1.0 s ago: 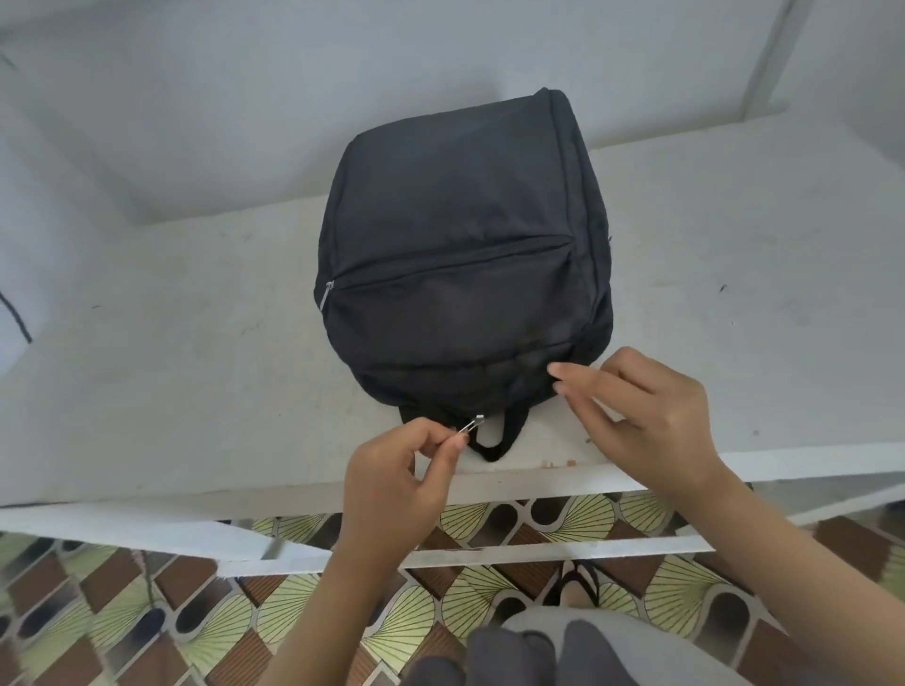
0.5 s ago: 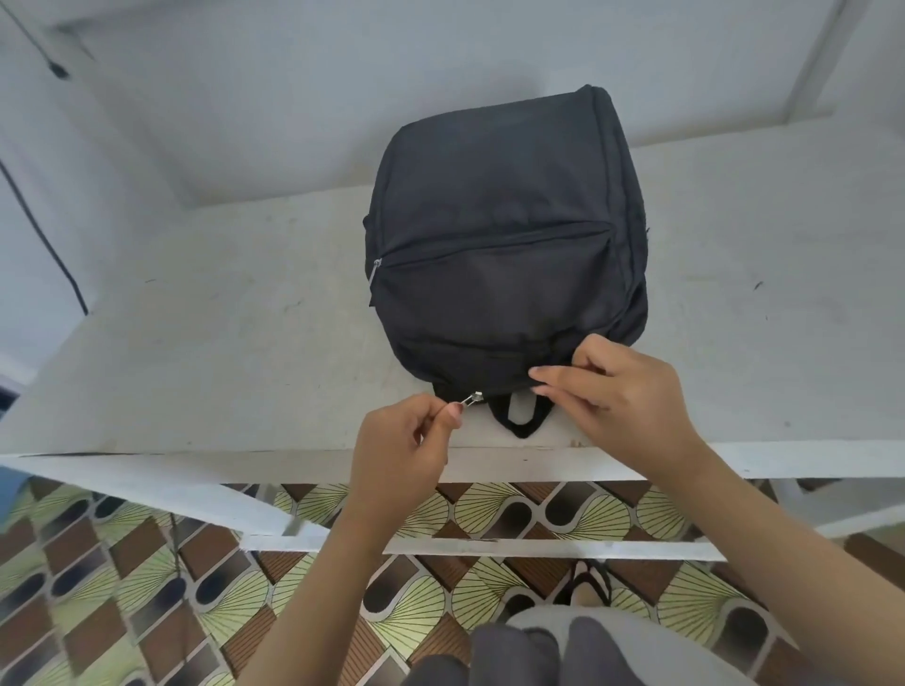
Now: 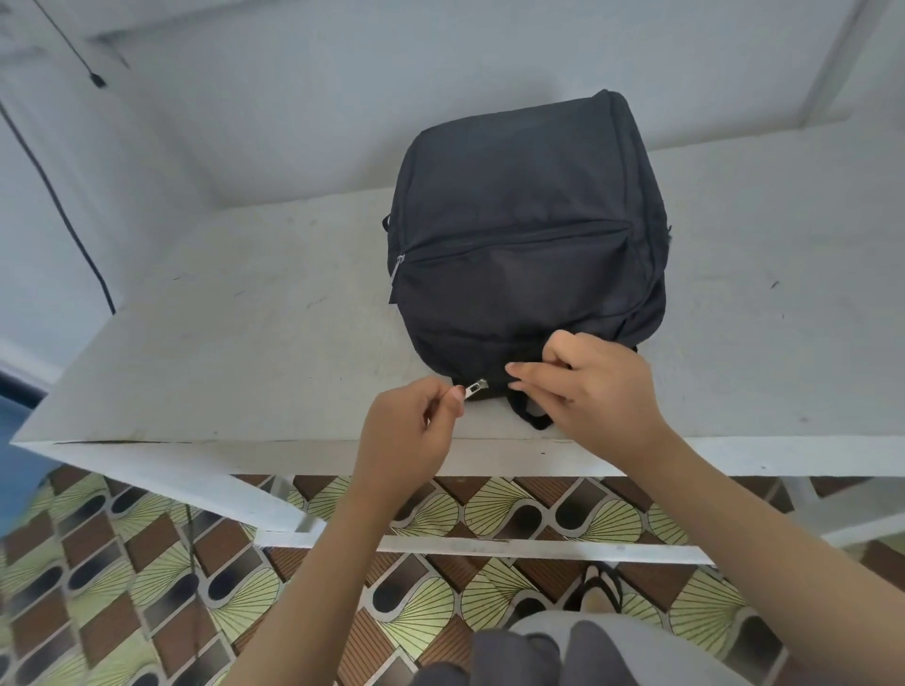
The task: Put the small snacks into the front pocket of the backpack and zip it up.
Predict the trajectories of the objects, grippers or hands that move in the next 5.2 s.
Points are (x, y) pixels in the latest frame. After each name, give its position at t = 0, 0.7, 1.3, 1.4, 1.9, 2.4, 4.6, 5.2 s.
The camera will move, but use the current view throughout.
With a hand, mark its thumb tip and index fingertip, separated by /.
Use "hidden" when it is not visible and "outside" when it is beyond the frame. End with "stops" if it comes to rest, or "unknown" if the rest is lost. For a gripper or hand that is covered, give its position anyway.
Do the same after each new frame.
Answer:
black backpack: (529, 246) (528, 245) (527, 246) (527, 247) (529, 248) (530, 249) outside (523, 1)
left hand: (459, 385)/(460, 413) (399, 368)/(398, 385) (350, 311)/(344, 326) (350, 301)/(347, 316) (365, 278)/(370, 299) (370, 271)/(382, 290) outside (465, 56)/outside
right hand: (518, 371)/(513, 362) (480, 354)/(469, 330) (485, 357)/(480, 340) (484, 357)/(479, 340) (491, 368)/(482, 359) (494, 373)/(484, 360) outside outside

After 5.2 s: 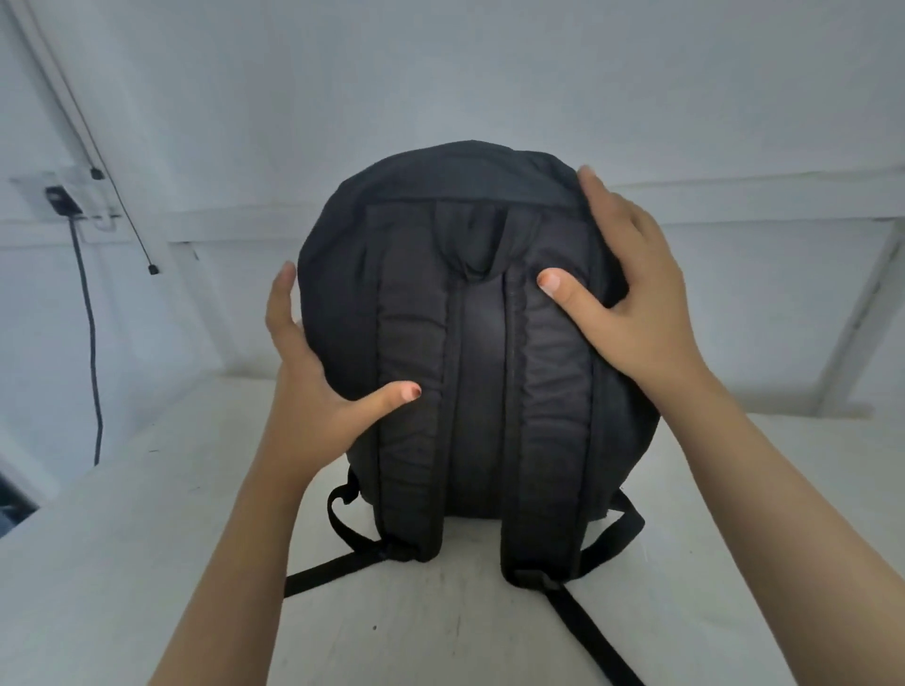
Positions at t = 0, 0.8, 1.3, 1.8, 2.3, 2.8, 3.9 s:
black backpack: (481, 354) (453, 304) (455, 302) (464, 247) (462, 279) (465, 284) (470, 293)
left hand: (421, 386)/(304, 260) (413, 338)/(324, 236) (422, 291)/(376, 217) (424, 268)/(373, 212) (429, 291)/(385, 242) (393, 397)/(350, 343) (394, 407)/(367, 356)

